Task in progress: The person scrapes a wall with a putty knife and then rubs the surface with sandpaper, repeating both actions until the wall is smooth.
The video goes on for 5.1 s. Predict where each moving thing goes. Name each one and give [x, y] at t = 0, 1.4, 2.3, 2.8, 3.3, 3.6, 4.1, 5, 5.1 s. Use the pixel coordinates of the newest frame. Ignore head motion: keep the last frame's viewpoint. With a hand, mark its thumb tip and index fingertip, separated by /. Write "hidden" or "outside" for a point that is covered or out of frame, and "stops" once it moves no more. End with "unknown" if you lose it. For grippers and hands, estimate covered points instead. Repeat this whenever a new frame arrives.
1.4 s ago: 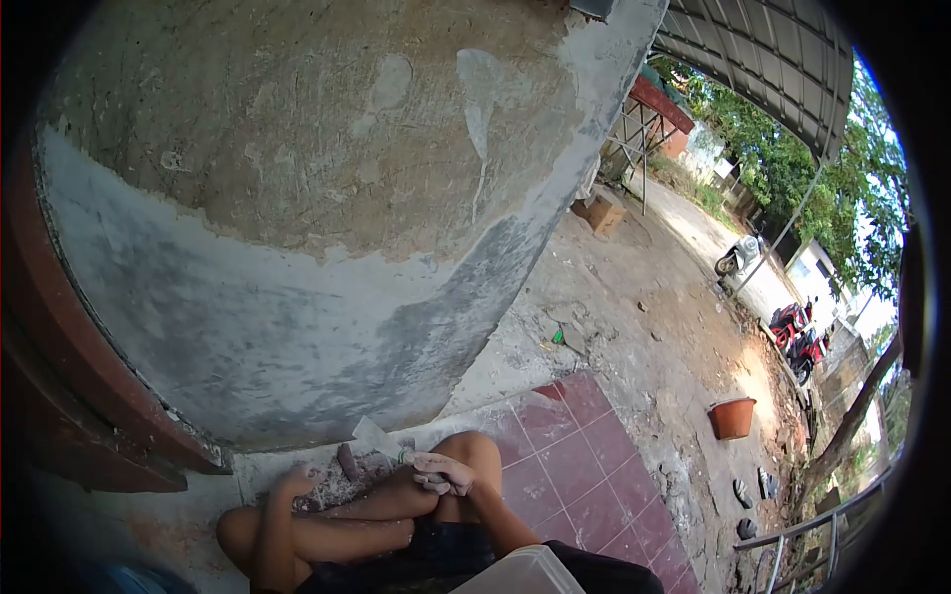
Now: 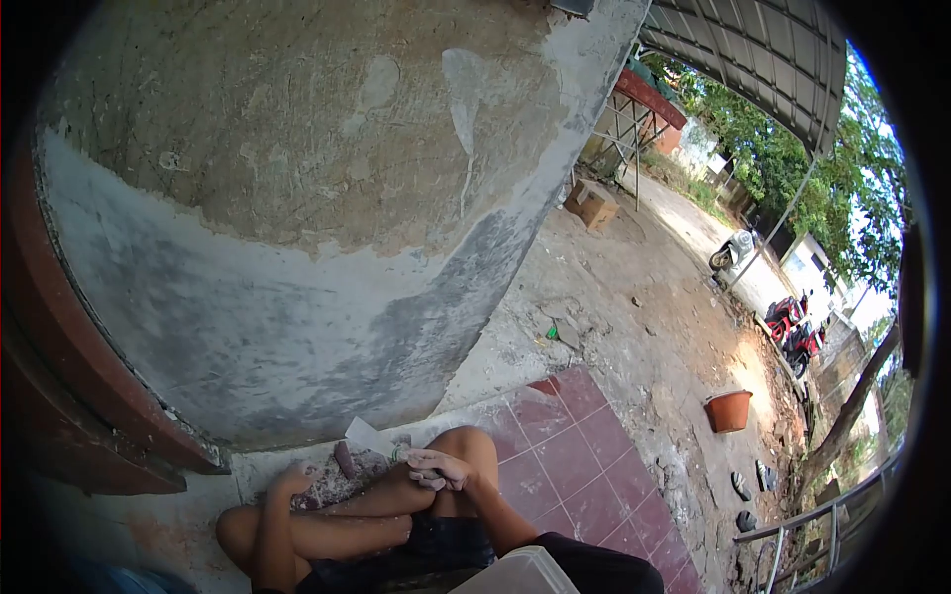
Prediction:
left hand: [320, 473]/[313, 468] [322, 474]/[314, 469] [325, 472]/[319, 465] [326, 470]/[319, 464] [325, 471]/[319, 464] [324, 471]/[316, 465] [325, 471]/[316, 464] [317, 462]/[310, 453] [314, 455]/[313, 437]

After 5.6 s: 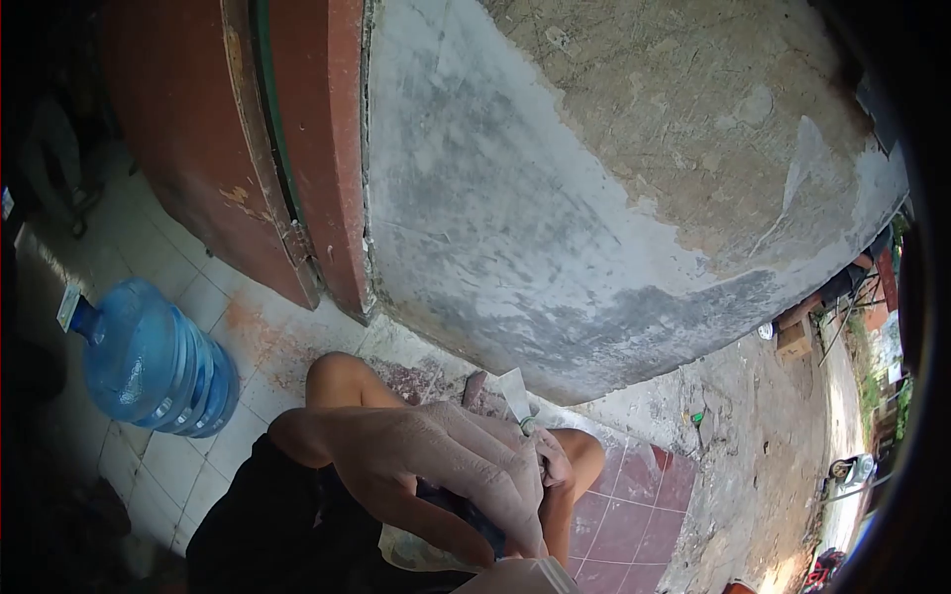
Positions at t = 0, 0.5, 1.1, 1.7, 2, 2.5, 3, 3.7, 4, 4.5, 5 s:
metal putty knife with green handle: [525, 416] [517, 400] [523, 415] [544, 420] [547, 416] [649, 314] [649, 290] [654, 295] [654, 301] [651, 295] [647, 294]
left hand: [474, 566]/[523, 554] [492, 576]/[510, 560] [460, 356]/[457, 345] [463, 372]/[461, 365] [459, 389]/[458, 380] [450, 361]/[454, 359] [455, 363]/[457, 362] [454, 371]/[453, 367] stops
right hand: [532, 437]/[528, 428] [533, 440]/[525, 428] [533, 441]/[526, 431] [555, 439]/[539, 432] [555, 436]/[541, 430] [645, 362]/[659, 327] [646, 345]/[644, 299] [656, 360]/[653, 303] [654, 365]/[654, 309] [653, 366]/[654, 310] [648, 358]/[648, 308]

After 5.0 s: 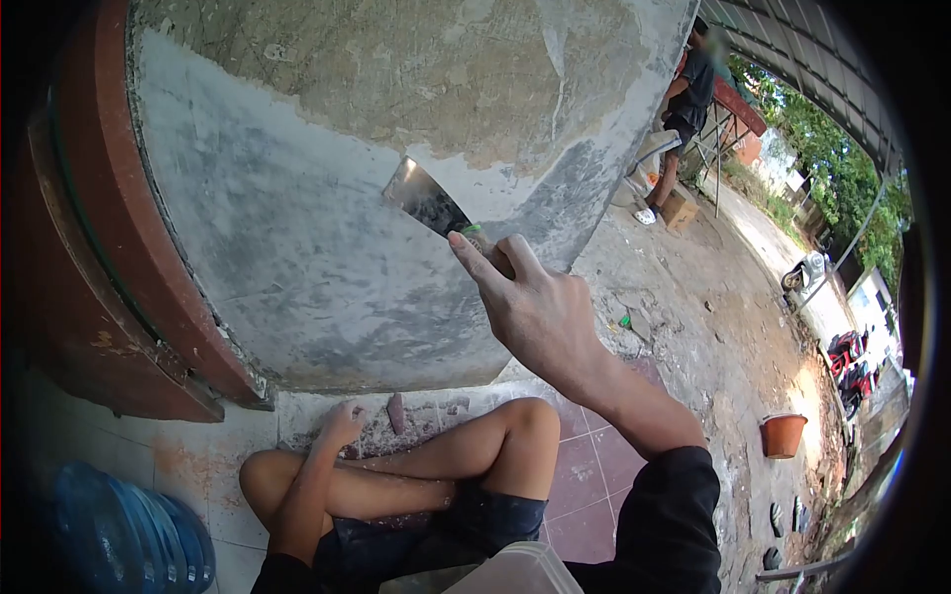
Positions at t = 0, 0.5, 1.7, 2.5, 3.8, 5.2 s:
metal putty knife with green handle: [459, 227] [465, 234] [464, 226] [449, 217] [431, 217] [425, 211]
right hand: [500, 285]/[466, 238] [498, 294]/[463, 237] [493, 284]/[460, 227] [486, 277]/[449, 224] [474, 279]/[436, 225] [463, 273]/[425, 216]

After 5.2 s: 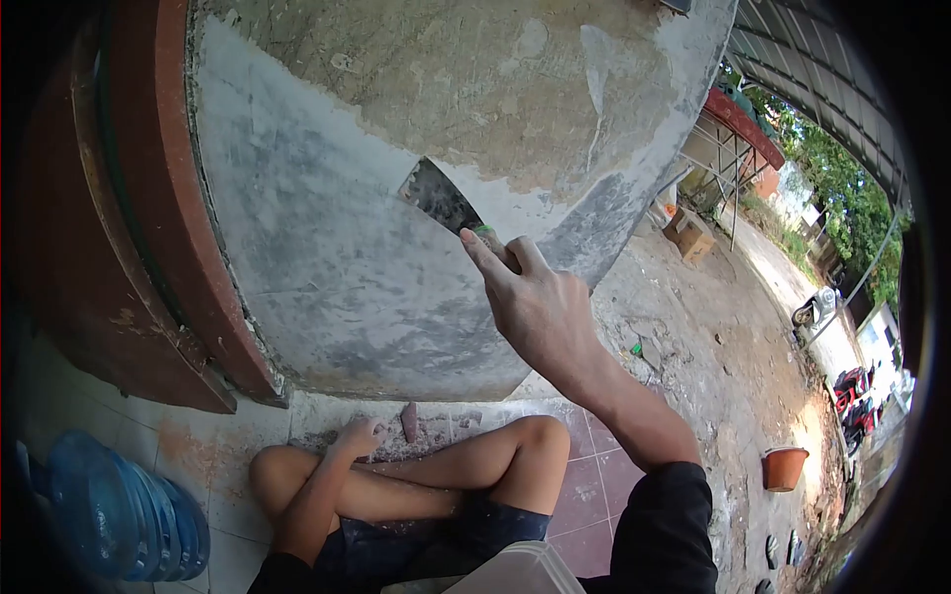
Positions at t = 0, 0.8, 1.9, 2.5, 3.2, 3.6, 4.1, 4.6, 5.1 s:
metal putty knife with green handle: [473, 227] [466, 225] [463, 226] [444, 216] [442, 211] [431, 210] [439, 211] [444, 208] [435, 208]
left hand: [383, 429]/[383, 426] [386, 439]/[383, 436] [392, 442]/[390, 439] [392, 442]/[390, 436] [393, 438]/[392, 434] [392, 443]/[390, 436] [395, 448]/[393, 438] stops
right hand: [502, 287]/[473, 232] [498, 283]/[472, 231] [488, 281]/[458, 233] [473, 268]/[442, 219] [488, 270]/[453, 213] [475, 266]/[445, 213] [480, 264]/[435, 216] [489, 263]/[447, 216] [472, 258]/[428, 207]

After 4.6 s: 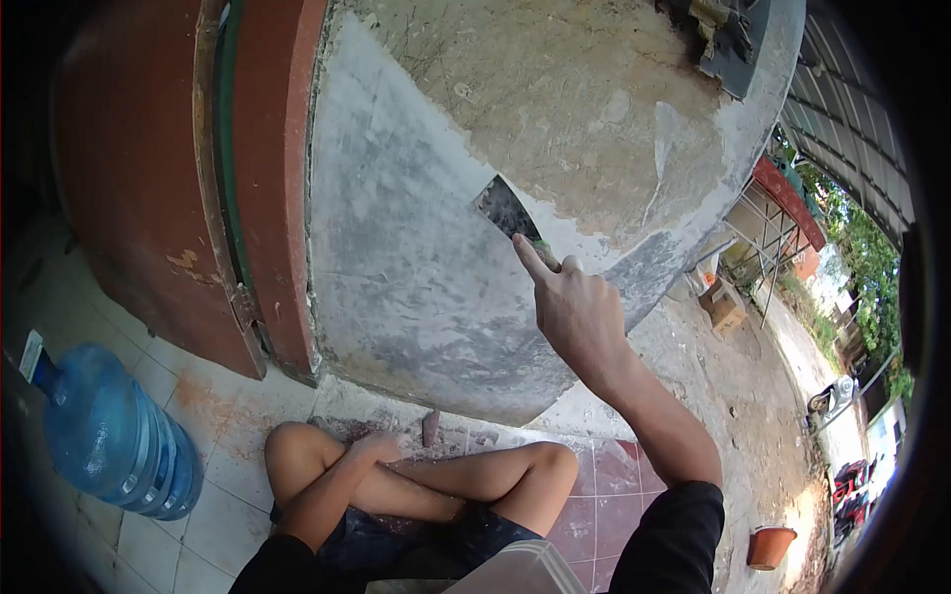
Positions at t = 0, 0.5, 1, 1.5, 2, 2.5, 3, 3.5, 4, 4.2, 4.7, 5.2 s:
metal putty knife with green handle: [526, 233] [520, 231] [516, 227] [512, 226] [507, 218] [504, 213] [506, 213] [511, 218] [502, 216] [493, 204] [497, 205] [491, 211]
right hand: [554, 285]/[527, 240] [541, 278]/[514, 229] [537, 275]/[506, 225] [530, 269]/[496, 218] [534, 272]/[504, 225] [539, 267]/[513, 222] [532, 256]/[501, 209] [530, 263]/[502, 216] [521, 265]/[500, 223] [519, 256]/[492, 212] [520, 251]/[486, 201] [503, 254]/[481, 211]

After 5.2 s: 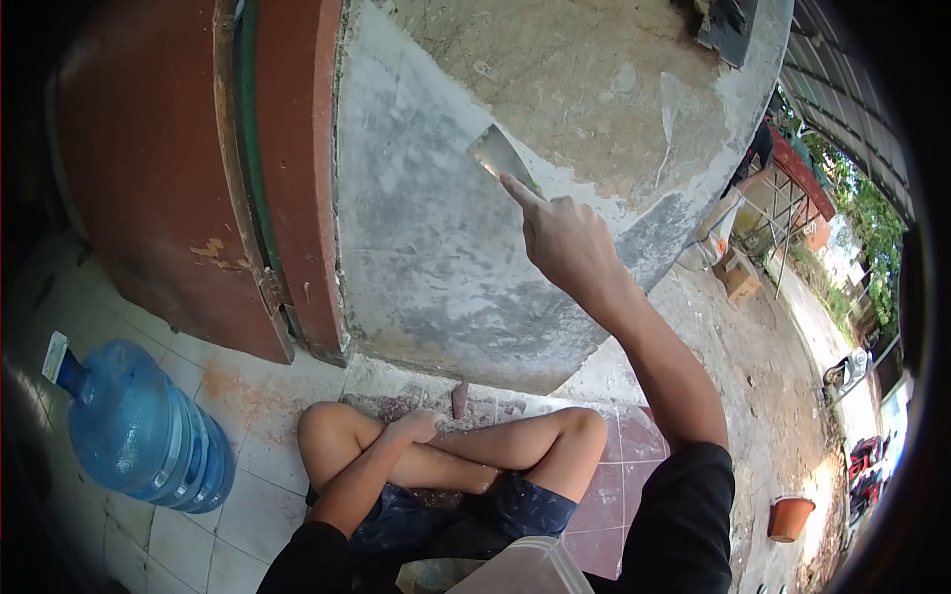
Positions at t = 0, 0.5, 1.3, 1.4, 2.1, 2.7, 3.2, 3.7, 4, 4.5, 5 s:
metal putty knife with green handle: [517, 177] [488, 145] [467, 124] [470, 124] [440, 93] [407, 62] [438, 104] [436, 90] [403, 60] [434, 98] [425, 83]
left hand: [432, 426]/[443, 421] [437, 424]/[448, 419] [442, 425]/[446, 420] [441, 428]/[444, 423] [443, 427]/[443, 420] [441, 427]/[442, 421] [441, 427]/[443, 421] [445, 422]/[446, 418] [463, 425]/[463, 418] [477, 426]/[475, 415] [485, 427]/[483, 415]
right hand: [531, 215]/[507, 177] [510, 185]/[483, 148] [494, 170]/[466, 129] [495, 170]/[467, 131] [460, 134]/[435, 99] [418, 99]/[395, 66] [455, 150]/[428, 110] [450, 138]/[423, 94] [411, 99]/[391, 61] [445, 142]/[422, 101] [437, 128]/[415, 89]

